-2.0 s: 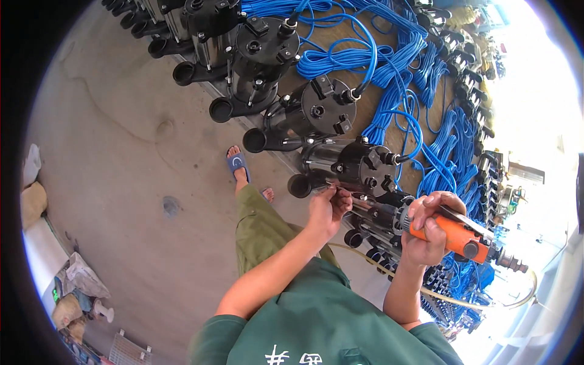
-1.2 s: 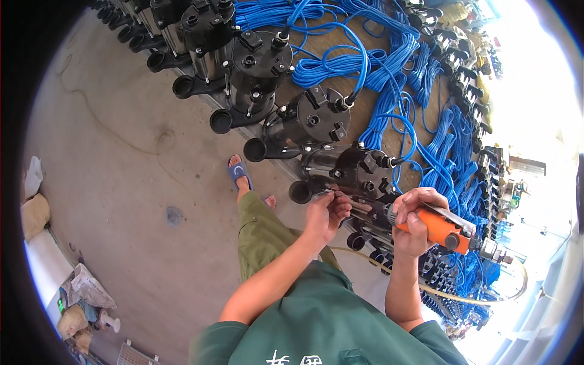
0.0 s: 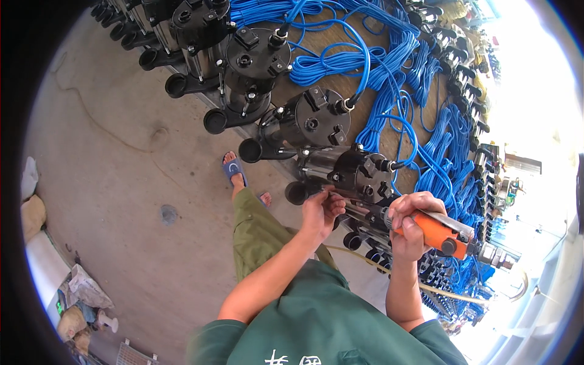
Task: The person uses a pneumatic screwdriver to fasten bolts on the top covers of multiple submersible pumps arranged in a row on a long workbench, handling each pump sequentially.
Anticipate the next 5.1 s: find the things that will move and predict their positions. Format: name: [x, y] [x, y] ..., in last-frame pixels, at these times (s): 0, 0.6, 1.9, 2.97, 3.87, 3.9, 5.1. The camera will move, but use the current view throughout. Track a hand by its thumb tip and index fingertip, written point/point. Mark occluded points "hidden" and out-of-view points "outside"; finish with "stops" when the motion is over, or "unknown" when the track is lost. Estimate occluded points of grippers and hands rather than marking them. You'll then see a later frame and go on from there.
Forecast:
orange pneumatic screwdriver with air hose: [433, 232] [433, 221] [408, 97] [436, 168] [442, 236] [441, 237] [457, 286]
left hand: [323, 190]/[331, 191] [336, 196]/[317, 156] [315, 201]/[303, 182] [323, 210]/[319, 202] [331, 200]/[331, 193] [330, 200]/[330, 193] [365, 183]/[365, 187]
right hand: [411, 222]/[419, 199] [394, 205]/[406, 172] [392, 104]/[396, 91] [421, 163]/[432, 150] [424, 226]/[440, 203] [422, 228]/[438, 206] [443, 266]/[455, 257]

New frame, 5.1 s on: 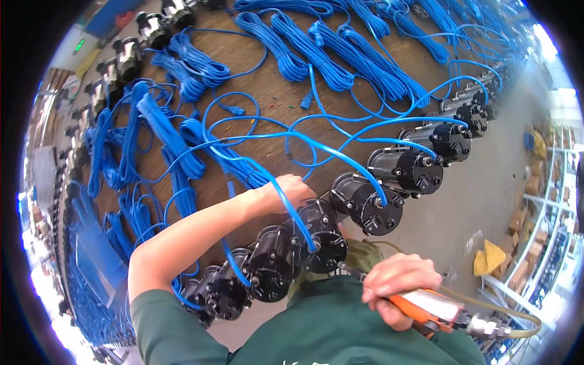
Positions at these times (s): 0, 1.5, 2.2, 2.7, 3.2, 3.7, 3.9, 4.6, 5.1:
orange pneumatic screwdriver with air hose: [418, 308] [364, 342] [316, 283] [324, 280] [383, 310] [380, 277] [380, 266] [406, 333] [321, 285]
left hand: [301, 205]/[308, 199] [296, 221]/[299, 215] [235, 197]/[230, 193] [333, 255]/[339, 247] [334, 205]/[333, 201] [336, 223]/[332, 220] [338, 222]/[301, 242] [342, 223]/[292, 223] [350, 229]/[321, 237]
right hand: [379, 296]/[379, 287] [332, 311]/[338, 296] [291, 276]/[273, 267] [305, 292]/[290, 288] [363, 300]/[326, 298] [360, 280]/[340, 273] [357, 277]/[333, 274] [352, 319]/[327, 305] [290, 290]/[258, 263]

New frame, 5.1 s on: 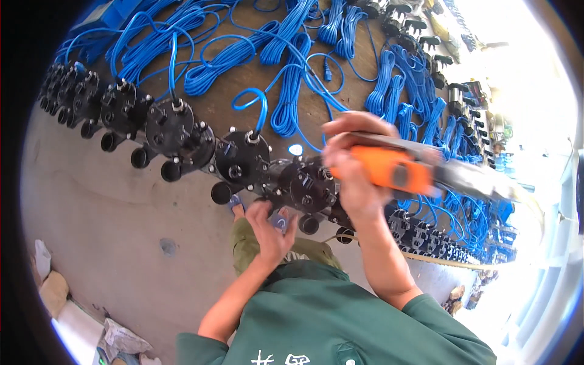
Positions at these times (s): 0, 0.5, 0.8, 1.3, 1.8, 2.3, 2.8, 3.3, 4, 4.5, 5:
orange pneumatic screwdriver with air hose: [385, 169] [421, 240] [390, 226] [477, 249] [453, 235] [424, 223] [466, 228] [406, 210] [462, 266] [429, 254] [421, 250]
left hand: [301, 215]/[283, 194] [307, 208]/[305, 203] [303, 206]/[303, 200] [338, 155]/[333, 150] [326, 191]/[331, 196] [320, 193]/[324, 192] [305, 184]/[310, 184] [310, 187]/[312, 187] [339, 231]/[338, 221] [334, 208]/[339, 204] [331, 210]/[337, 204]
right hand: [345, 154]/[356, 113] [390, 240]/[394, 213] [359, 230]/[357, 215] [454, 238]/[468, 225] [434, 221]/[442, 214] [405, 205]/[412, 193] [437, 217]/[450, 198] [378, 190]/[383, 174] [439, 257]/[456, 234] [411, 248]/[419, 224] [400, 243]/[407, 226]

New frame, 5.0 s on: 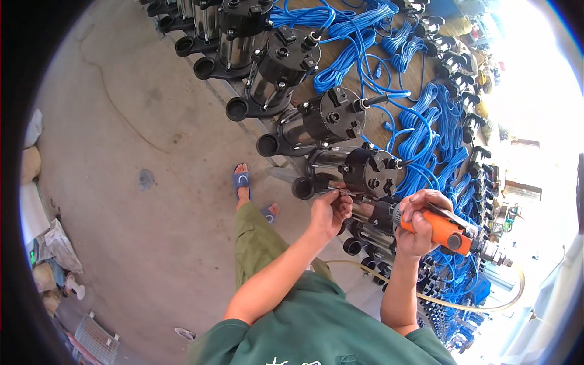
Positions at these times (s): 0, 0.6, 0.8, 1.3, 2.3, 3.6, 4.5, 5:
orange pneumatic screwdriver with air hose: [440, 229] [434, 219] [449, 214] [452, 178] [435, 149] [411, 163] [439, 236] [423, 224]
left hand: [333, 191]/[342, 188] [340, 194]/[325, 156] [337, 193]/[327, 153] [337, 196]/[330, 156] [337, 193]/[337, 149] [333, 188]/[322, 147] [335, 205]/[336, 199] [326, 202]/[327, 198]
right hand: [417, 214]/[430, 193] [411, 204]/[420, 182] [416, 196]/[426, 164] [421, 160]/[429, 130] [404, 128]/[413, 115] [385, 159]/[391, 139] [421, 228]/[434, 208] [406, 227]/[413, 212]

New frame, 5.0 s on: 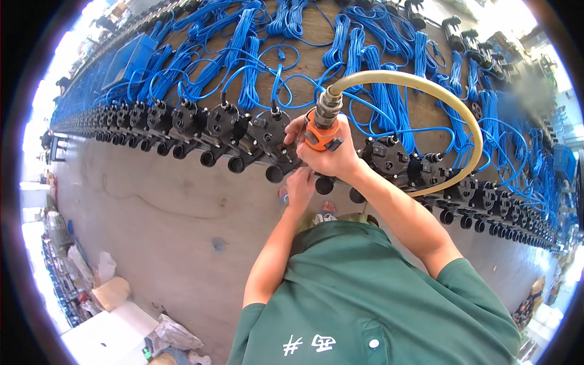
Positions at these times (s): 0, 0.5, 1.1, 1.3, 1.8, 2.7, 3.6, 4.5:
orange pneumatic screwdriver with air hose: [321, 132] [376, 162] [396, 106] [393, 107] [380, 119] [332, 111] [399, 141] [362, 139]
left hand: [311, 173]/[311, 170] [290, 92]/[283, 90] [332, 151]/[340, 154] [331, 154]/[337, 156] [318, 148]/[324, 147] [313, 140]/[317, 141] [349, 169]/[352, 165] [346, 169]/[307, 155]
right hand: [301, 148]/[291, 133] [339, 142]/[340, 119] [371, 108]/[389, 100] [374, 104]/[388, 97] [360, 110]/[372, 104] [316, 107]/[316, 93] [376, 145]/[372, 118] [333, 149]/[326, 121]

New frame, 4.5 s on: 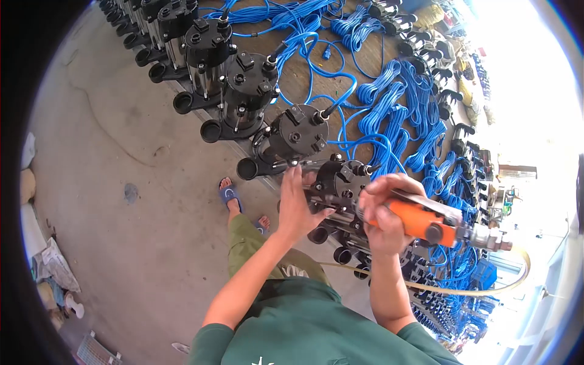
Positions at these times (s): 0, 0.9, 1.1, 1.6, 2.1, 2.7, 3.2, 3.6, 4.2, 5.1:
orange pneumatic screwdriver with air hose: [418, 222] [414, 160] [457, 212] [420, 186] [423, 204] [402, 223] [411, 233] [401, 215] [398, 227] [463, 275]
left hand: [325, 206]/[298, 170] [321, 211]/[306, 168] [314, 206]/[297, 161] [309, 201]/[294, 164] [317, 202]/[297, 161] [322, 206]/[304, 167] [323, 205]/[305, 168] [319, 225]/[317, 209] [313, 211]/[314, 207] [362, 189]/[365, 192]
right hand: [380, 209]/[388, 176] [383, 146]/[394, 121] [427, 179]/[438, 155] [398, 175]/[408, 157] [398, 189]/[411, 172] [372, 208]/[383, 180] [384, 215]/[394, 190] [374, 205]/[384, 183] [381, 230]/[383, 218] [450, 260]/[457, 257]

